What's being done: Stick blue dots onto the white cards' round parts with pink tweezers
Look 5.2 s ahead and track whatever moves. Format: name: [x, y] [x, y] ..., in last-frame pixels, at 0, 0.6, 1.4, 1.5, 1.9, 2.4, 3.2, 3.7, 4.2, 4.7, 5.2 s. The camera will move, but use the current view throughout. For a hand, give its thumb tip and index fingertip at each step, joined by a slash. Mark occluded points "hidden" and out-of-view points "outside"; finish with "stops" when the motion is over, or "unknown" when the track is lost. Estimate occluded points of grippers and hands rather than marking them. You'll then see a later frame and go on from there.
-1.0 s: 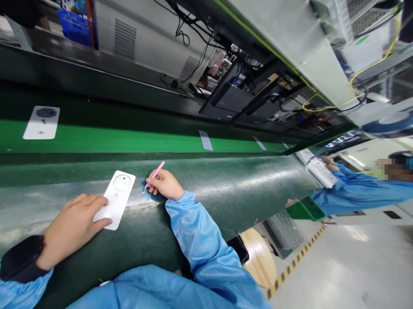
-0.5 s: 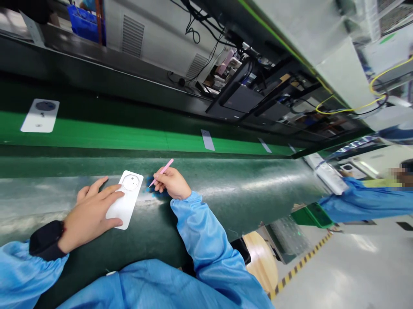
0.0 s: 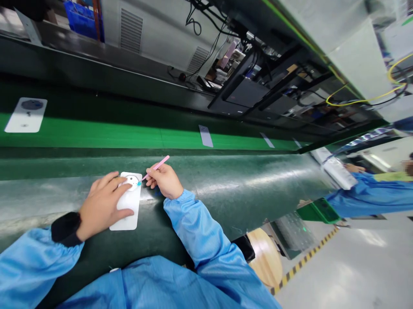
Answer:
pink tweezers: [156, 167] [154, 177] [153, 178] [153, 178] [152, 179] [150, 179] [153, 177] [149, 177] stops
white card with round part: [127, 202] [128, 221] [129, 221] [130, 222] [129, 221] [128, 221] [127, 221] stops
blue dot sticker: [139, 183] [137, 198] stops
left hand: [126, 210]/[130, 189] [129, 227]/[131, 198] [132, 229]/[132, 200] [132, 228]/[132, 200] [134, 219]/[131, 199] [131, 218]/[131, 199] [129, 218]/[132, 203] [126, 217]/[129, 203] [125, 214]/[125, 202] [121, 214]/[125, 203] [118, 211]/[123, 194]
right hand: [138, 169]/[148, 174] [133, 182]/[144, 186] [132, 184]/[143, 188] [135, 184]/[143, 188] [135, 185]/[141, 189] [135, 186]/[140, 189] [131, 177]/[142, 183] [127, 176]/[138, 183] [126, 178]/[137, 183] [129, 181]/[136, 183] [128, 175]/[139, 180]

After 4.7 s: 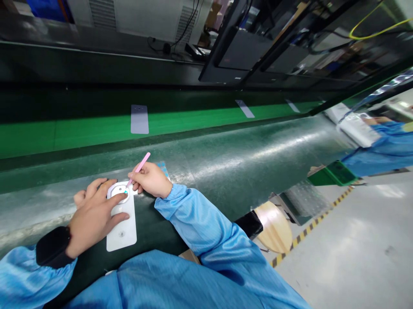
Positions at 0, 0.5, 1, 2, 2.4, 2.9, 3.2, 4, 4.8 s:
pink tweezers: [139, 167] [140, 166] [139, 166] [139, 162] [150, 156] [150, 155] [149, 156] [148, 169] [145, 169]
white card with round part: [121, 216] [121, 216] [102, 193] [38, 117] stops
white card with round part: [139, 119] [139, 119] [139, 119] [117, 101] [114, 128] [114, 215] [115, 219] [128, 217] [125, 217]
blue dot sticker: hidden hidden hidden hidden hidden hidden [141, 174] [137, 193] [134, 193]
left hand: [121, 210]/[123, 199] [117, 207]/[120, 190] unknown
right hand: [121, 176]/[128, 178] [118, 171]/[131, 174] [123, 169]/[129, 173] [123, 163]/[130, 167] [133, 162]/[141, 164] [136, 164]/[142, 166] [138, 162]/[142, 165] [129, 179]/[140, 181] [130, 178]/[136, 180]

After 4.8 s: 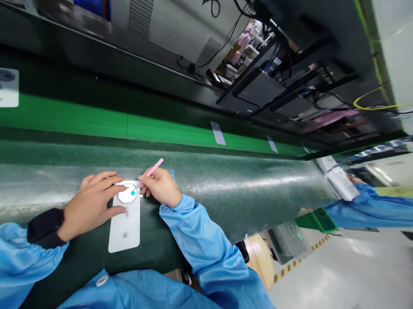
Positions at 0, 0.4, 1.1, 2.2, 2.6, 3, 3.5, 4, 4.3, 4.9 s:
left hand: [125, 207]/[127, 189] [125, 207]/[127, 189] [124, 207]/[127, 190] [119, 204]/[129, 196] [119, 203]/[127, 194] [117, 203]/[125, 193] stops

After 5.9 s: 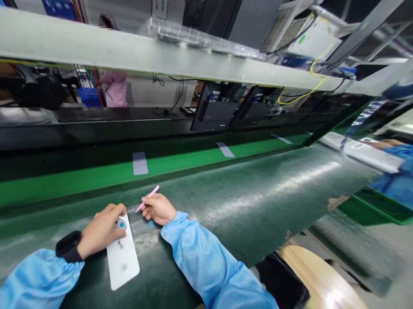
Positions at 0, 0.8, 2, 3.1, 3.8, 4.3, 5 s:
pink tweezers: [148, 198] [147, 201] [157, 193] [160, 194] [151, 208] stops
white card with round part: [122, 251] [47, 177] stops
white card with round part: [140, 163] [131, 159] [111, 196] [128, 253] stops
blue dot sticker: hidden hidden hidden [148, 213] [138, 233] stops
left hand: [117, 230]/[122, 218] [141, 169]/[135, 164] [103, 189]/[101, 186] [130, 246]/[128, 239] [132, 250]/[136, 238] stops
right hand: [133, 197]/[142, 204] [131, 199]/[141, 206] [145, 197]/[150, 199] [143, 197]/[154, 201] [134, 216]/[143, 219] stops

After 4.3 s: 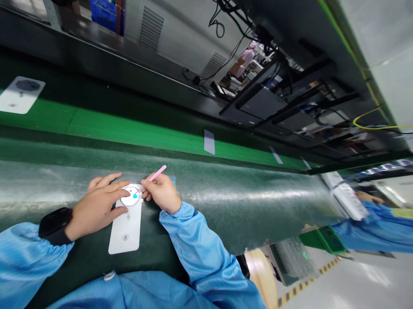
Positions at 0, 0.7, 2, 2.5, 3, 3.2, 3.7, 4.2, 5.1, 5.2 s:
left hand: [124, 207]/[129, 198] [124, 206]/[128, 198] [124, 206]/[129, 198] [123, 206]/[130, 198] [121, 205]/[132, 199] [121, 206]/[132, 199] [119, 207]/[129, 198] [118, 205]/[126, 195] [117, 201]/[124, 198] [117, 201]/[125, 196]
right hand: [135, 180]/[142, 185] [133, 181]/[144, 186] [134, 182]/[143, 186] [137, 183]/[142, 187] [135, 183]/[142, 187] [132, 181]/[142, 187] [132, 177]/[142, 182] [127, 175]/[140, 181] stops

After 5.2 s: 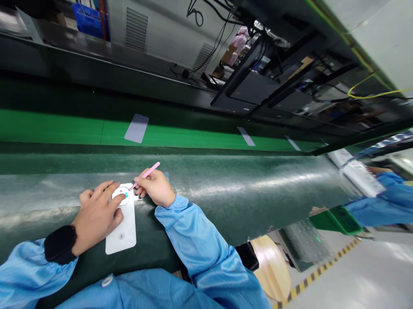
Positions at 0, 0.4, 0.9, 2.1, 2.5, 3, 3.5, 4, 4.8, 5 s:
pink tweezers: [146, 175] [145, 174] [146, 173] [142, 174] [149, 168] [164, 166] [160, 174] [161, 173] [150, 173] [149, 172]
white card with round part: [121, 219] [119, 219] [128, 223] [21, 112] stops
white card with round part: [136, 129] [136, 129] [136, 129] [107, 113] [92, 119] [123, 218] stops
blue dot sticker: [127, 196] [123, 197] [118, 198] hidden hidden hidden hidden hidden hidden hidden
blue dot sticker: hidden hidden hidden hidden hidden hidden hidden [147, 193] [137, 197] [136, 197]
left hand: [114, 204]/[123, 198] [113, 202]/[124, 199] [111, 204]/[116, 201] [115, 119]/[104, 120] [74, 107]/[67, 106] [116, 196]/[115, 200] [127, 207]/[128, 194] [128, 207]/[129, 195] [130, 213]/[133, 198] [130, 213]/[133, 198]
right hand: [123, 176]/[136, 181] [121, 175]/[135, 181] [125, 175]/[137, 177] [120, 174]/[133, 179] [130, 165]/[141, 171] [147, 170]/[157, 172] [140, 184]/[153, 181] [141, 181]/[155, 182] [129, 182]/[140, 184] [128, 181]/[140, 183]

